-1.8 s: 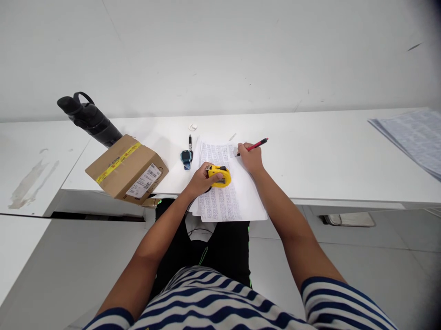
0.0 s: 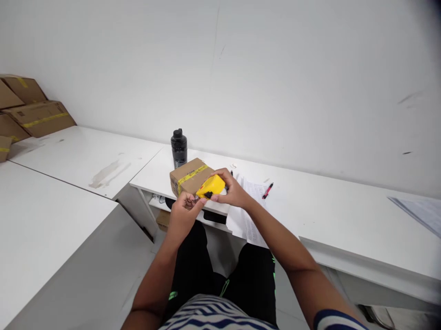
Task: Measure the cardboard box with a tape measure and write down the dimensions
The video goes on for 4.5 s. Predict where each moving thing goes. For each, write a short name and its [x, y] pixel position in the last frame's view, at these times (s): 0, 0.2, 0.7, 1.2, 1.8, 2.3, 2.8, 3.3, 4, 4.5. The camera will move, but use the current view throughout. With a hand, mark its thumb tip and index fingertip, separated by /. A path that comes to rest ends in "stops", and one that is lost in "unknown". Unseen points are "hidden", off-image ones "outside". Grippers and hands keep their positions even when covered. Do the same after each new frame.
yellow tape measure: [212, 187] [221, 159] [214, 159] [215, 160] [222, 172] [208, 189] [207, 187] [212, 187] [215, 186] [224, 181]
small cardboard box with yellow tape and white label: [191, 179] [191, 179] [191, 179] [191, 179] [191, 179] [191, 179] [191, 179] [191, 179] [194, 183] [196, 197]
left hand: [202, 199]/[193, 203] [176, 185]/[172, 196] [183, 178]/[176, 192] [184, 178]/[179, 191] [180, 161]/[174, 172] [191, 161]/[187, 166] [189, 160]/[186, 168] [190, 161]/[186, 168] [187, 157]/[184, 170] [192, 170]/[184, 181]
right hand: [210, 196]/[212, 175] [220, 160]/[221, 157] [212, 158]/[213, 155] [212, 159]/[214, 153] [212, 178]/[222, 164] [202, 189]/[207, 180] [203, 189]/[207, 174] [207, 191]/[211, 177] [211, 190]/[215, 176] [228, 179]/[230, 174]

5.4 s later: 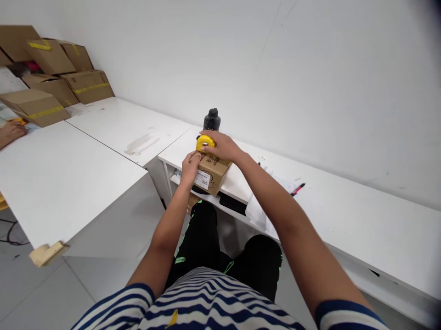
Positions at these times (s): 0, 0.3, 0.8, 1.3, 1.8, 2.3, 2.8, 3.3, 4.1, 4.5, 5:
yellow tape measure: [205, 143] [208, 143] [237, 157] [247, 165] [242, 161] [232, 148] [253, 145] [267, 230] [314, 200] [311, 201] [312, 203]
red pen: [297, 190] [297, 190] [297, 190] [297, 190] [297, 190] [297, 190] [297, 190] [297, 190] [294, 182] [304, 173] [324, 188]
left hand: [199, 153]/[198, 151] [199, 152]/[199, 149] [196, 152]/[201, 147] [196, 152]/[201, 146] [196, 151]/[201, 145] [206, 149]/[209, 142] [208, 149]/[211, 144] [246, 178]/[240, 175] [322, 207]/[305, 197] [319, 208]/[302, 200] [321, 211]/[303, 203]
right hand: [202, 148]/[198, 133] [206, 148]/[202, 135] [236, 163]/[231, 149] [247, 170]/[243, 156] [241, 166]/[240, 150] [231, 153]/[231, 136] [248, 152]/[257, 133] [264, 231]/[266, 223] [310, 184]/[300, 177] [310, 175]/[304, 173] [305, 174]/[304, 186]

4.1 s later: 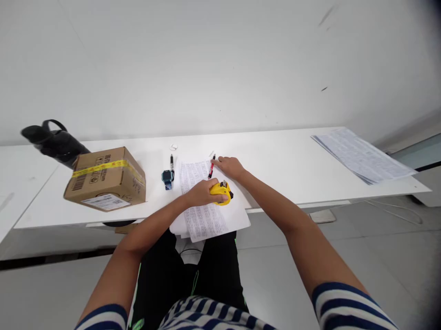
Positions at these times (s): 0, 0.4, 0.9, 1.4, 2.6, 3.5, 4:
yellow tape measure: [220, 192] [221, 192] [223, 193] [222, 193] [222, 195] [223, 200] [151, 235]
red pen: [212, 167] [212, 155] [228, 165] [226, 167] [228, 164] [221, 170] [180, 187]
left hand: [227, 198]/[214, 193] [227, 199]/[216, 193] [230, 200]/[218, 194] [230, 200]/[219, 195] [230, 200]/[219, 196] [230, 208]/[220, 200] [114, 274]/[153, 205]
right hand: [221, 165]/[212, 160] [216, 158]/[213, 156] [209, 162]/[215, 172] [209, 165]/[217, 174] [211, 164]/[218, 173] [214, 160]/[213, 159] [173, 259]/[152, 205]

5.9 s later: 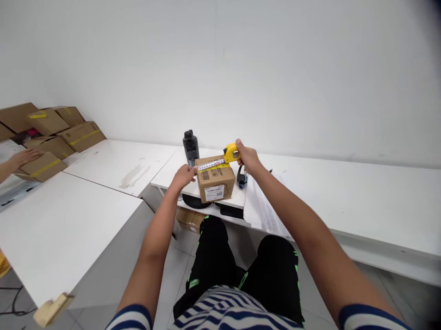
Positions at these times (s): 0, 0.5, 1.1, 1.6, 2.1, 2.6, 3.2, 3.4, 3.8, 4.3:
yellow tape measure: [232, 152] [224, 187] [219, 184] [241, 207] [253, 201] [206, 157] [201, 162] [207, 162] [243, 169] [248, 169]
left hand: [198, 167]/[193, 172] [218, 150]/[214, 153] [215, 154]/[213, 160] [239, 179]/[246, 189] [214, 183]/[207, 165] [188, 177]/[188, 172] [195, 173]/[193, 168] stops
right hand: [237, 139]/[236, 154] [224, 184]/[229, 189] [214, 184]/[225, 185] [227, 228]/[250, 205] [255, 204]/[251, 197] [201, 163]/[204, 159] [198, 169]/[195, 155] [205, 169]/[201, 156] [240, 176]/[238, 161] [244, 176]/[243, 162]

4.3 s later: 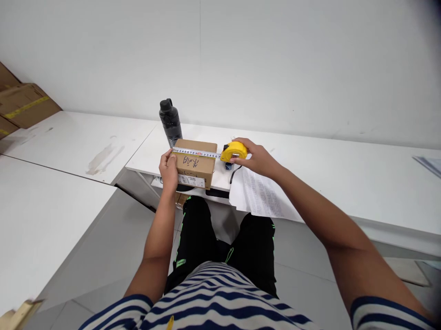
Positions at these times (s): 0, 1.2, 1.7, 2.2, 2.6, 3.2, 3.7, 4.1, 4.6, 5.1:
yellow tape measure: [234, 151] [248, 189] [285, 172] [285, 174] [286, 174] [285, 174] [285, 175] [286, 174] [286, 175] [263, 172]
red pen: [254, 154] [254, 154] [262, 141] [298, 156] [297, 156] [298, 156] [299, 156] [298, 156] [299, 153] [269, 152]
left hand: [173, 155]/[172, 150] [256, 193]/[247, 184] [294, 178]/[283, 173] [294, 179]/[282, 175] [294, 180]/[281, 175] [294, 180]/[280, 175] [294, 180]/[281, 175] [293, 181]/[281, 175] [292, 181]/[279, 175] [278, 183]/[265, 167]
right hand: [230, 161]/[229, 143] [276, 189]/[253, 178] [272, 145]/[267, 144] [278, 151]/[277, 162] [275, 154]/[276, 164] [276, 153]/[279, 164] [277, 153]/[282, 164] [277, 153]/[281, 164] [278, 152]/[283, 164] [277, 150]/[272, 141]

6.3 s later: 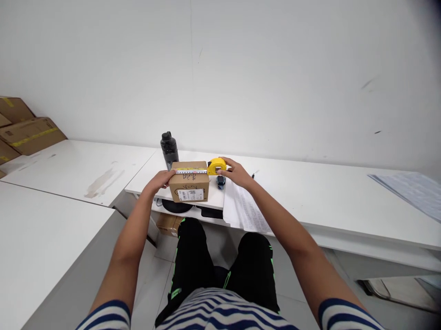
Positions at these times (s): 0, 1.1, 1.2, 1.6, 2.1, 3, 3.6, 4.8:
yellow tape measure: [217, 167] [191, 188] [190, 191] [214, 179] [218, 164] [195, 164] [225, 168] [221, 204]
left hand: [178, 171]/[172, 179] [195, 160]/[191, 167] [195, 160]/[191, 166] [206, 157]/[202, 163] [180, 185]/[176, 172] [179, 176]/[181, 167] [179, 174]/[180, 166] [228, 206]/[225, 198]
right hand: [219, 172]/[218, 160] [184, 195]/[190, 178] [183, 195]/[189, 178] [207, 186]/[216, 170] [210, 166]/[222, 155] [196, 171]/[191, 159] [226, 174]/[221, 163] [227, 223]/[221, 199]

